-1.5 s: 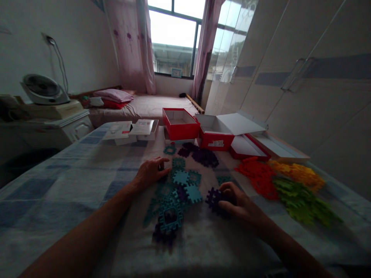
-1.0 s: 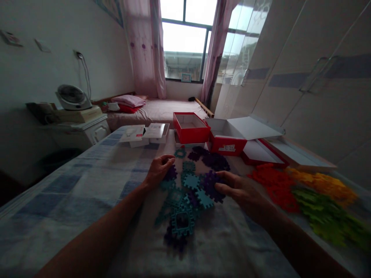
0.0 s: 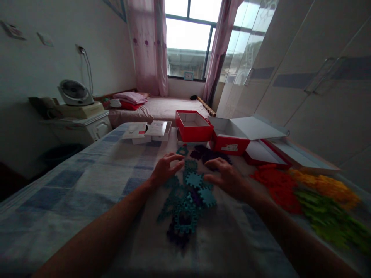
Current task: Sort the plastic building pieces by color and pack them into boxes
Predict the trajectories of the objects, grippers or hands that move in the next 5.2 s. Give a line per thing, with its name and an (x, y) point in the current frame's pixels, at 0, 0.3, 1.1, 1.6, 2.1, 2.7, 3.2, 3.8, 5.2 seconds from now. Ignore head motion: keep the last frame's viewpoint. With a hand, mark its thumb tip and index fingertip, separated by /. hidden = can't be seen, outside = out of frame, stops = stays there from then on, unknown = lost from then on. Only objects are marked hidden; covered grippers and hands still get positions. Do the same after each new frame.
purple gear piece: (195, 198) (199, 195) (208, 177) (213, 168) hidden hidden hidden hidden hidden
bunch of purple building pieces: (179, 236) (179, 236) (179, 236) (179, 236) (179, 236) (171, 229) (175, 211) (193, 247) hidden
pile of teal building pieces: (186, 198) (186, 198) (186, 198) (186, 198) (186, 198) (186, 198) (186, 198) (186, 198) (204, 194)
left hand: (184, 164)/(185, 159) (193, 185)/(195, 172) (188, 172)/(188, 165) (189, 175)/(189, 168) (189, 174)/(190, 168) (188, 173)/(189, 168) (188, 174)/(189, 168) (188, 180)/(190, 171) (189, 168)/(190, 167)
right hand: (207, 175)/(206, 164) (211, 199)/(206, 191) (204, 192)/(202, 190) (216, 160)/(215, 167) (198, 216)/(189, 208) (178, 238)/(170, 226) (183, 200)/(177, 202) (195, 266)/(191, 232) (229, 188)/(227, 179)

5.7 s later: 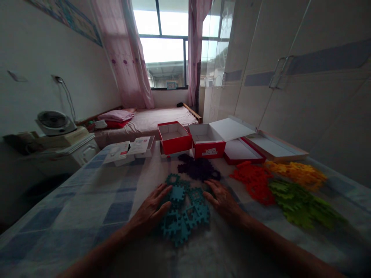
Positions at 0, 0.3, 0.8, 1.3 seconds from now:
pile of teal building pieces: (184, 212) (196, 224) (192, 225) (198, 229)
left hand: (169, 202)/(171, 187) (187, 207)/(185, 189) (181, 188)/(182, 181) (180, 273)/(187, 209)
right hand: (204, 192)/(204, 182) (206, 189)/(205, 180) (199, 181)/(197, 176) (211, 203)/(208, 189)

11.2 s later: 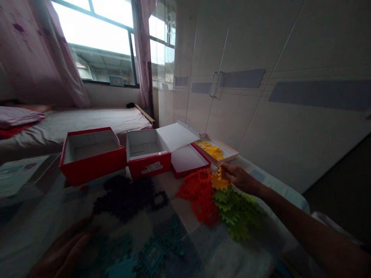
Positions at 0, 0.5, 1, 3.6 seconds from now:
bunch of yellow building pieces: (220, 180) (226, 172) (218, 183) hidden
right hand: (222, 173)/(221, 176) (228, 166)/(224, 166) (220, 173)/(219, 178) unknown

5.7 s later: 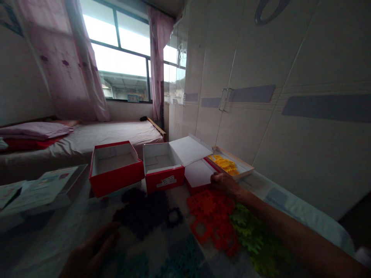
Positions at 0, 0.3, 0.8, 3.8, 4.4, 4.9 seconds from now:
shallow red box lid: (201, 174) (202, 172) (217, 163) (227, 160) (233, 163) (233, 163)
red shoebox with hinged lid: (163, 167) (163, 167) (163, 167) (163, 167) (161, 166) (192, 165)
right hand: (213, 183)/(213, 185) (217, 178)/(214, 180) (233, 172)/(233, 169) (240, 160)/(244, 159) (170, 176)/(168, 171) (210, 172)/(207, 169)

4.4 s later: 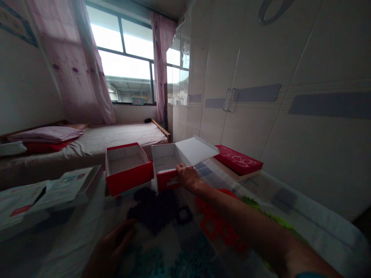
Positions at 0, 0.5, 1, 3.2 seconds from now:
red shoebox with hinged lid: (170, 166) (200, 165) (206, 167) (208, 167)
bunch of green building pieces: (264, 212) (264, 212) (264, 212) (283, 226)
right hand: (179, 176)/(177, 171) (218, 172)/(215, 169) (230, 175)/(224, 164) (279, 208)/(276, 205)

